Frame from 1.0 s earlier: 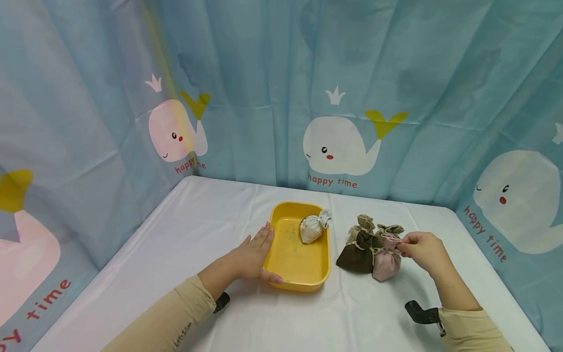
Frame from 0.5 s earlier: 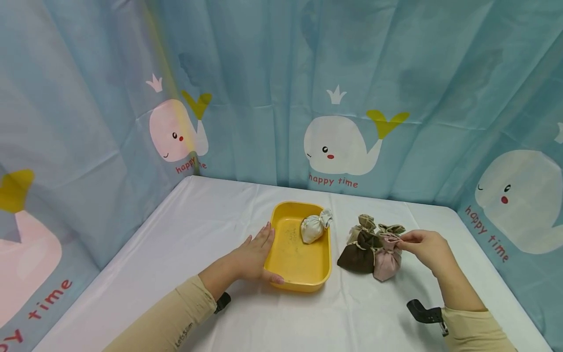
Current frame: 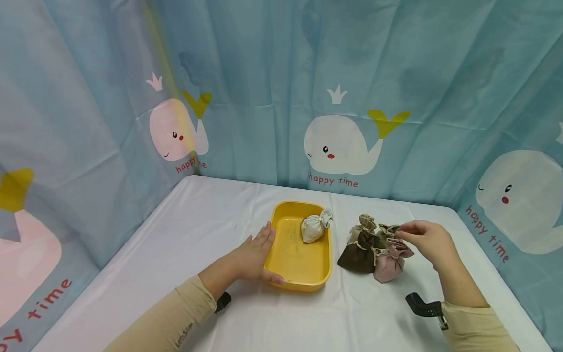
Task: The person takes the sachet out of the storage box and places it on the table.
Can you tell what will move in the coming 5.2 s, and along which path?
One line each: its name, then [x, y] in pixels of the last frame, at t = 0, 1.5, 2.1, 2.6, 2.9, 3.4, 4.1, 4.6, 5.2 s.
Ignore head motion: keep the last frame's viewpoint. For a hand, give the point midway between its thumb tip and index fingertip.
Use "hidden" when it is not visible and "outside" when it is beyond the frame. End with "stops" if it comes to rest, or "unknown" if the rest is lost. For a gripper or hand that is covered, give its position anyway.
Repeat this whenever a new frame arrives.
white drawstring sachet: [313, 228] [313, 228] [311, 228] [308, 228] [307, 228] [306, 229] [310, 230] [319, 220] [343, 216]
right hand: [394, 231] [326, 211] [321, 214] [313, 212] [311, 215] [309, 218] [313, 212] [324, 202] [353, 195]

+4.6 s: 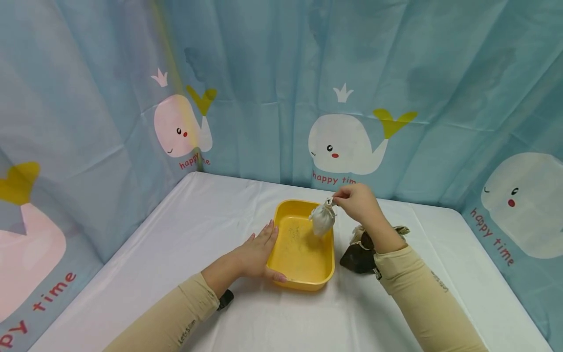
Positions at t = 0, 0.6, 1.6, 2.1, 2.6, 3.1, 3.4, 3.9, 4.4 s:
white drawstring sachet: [323, 219] [347, 216] [427, 229] [431, 246] [422, 255] [419, 258] stops
right hand: [328, 201] [357, 195] [446, 209] [447, 229] [435, 239] [428, 241] [420, 247] [419, 243] [430, 241]

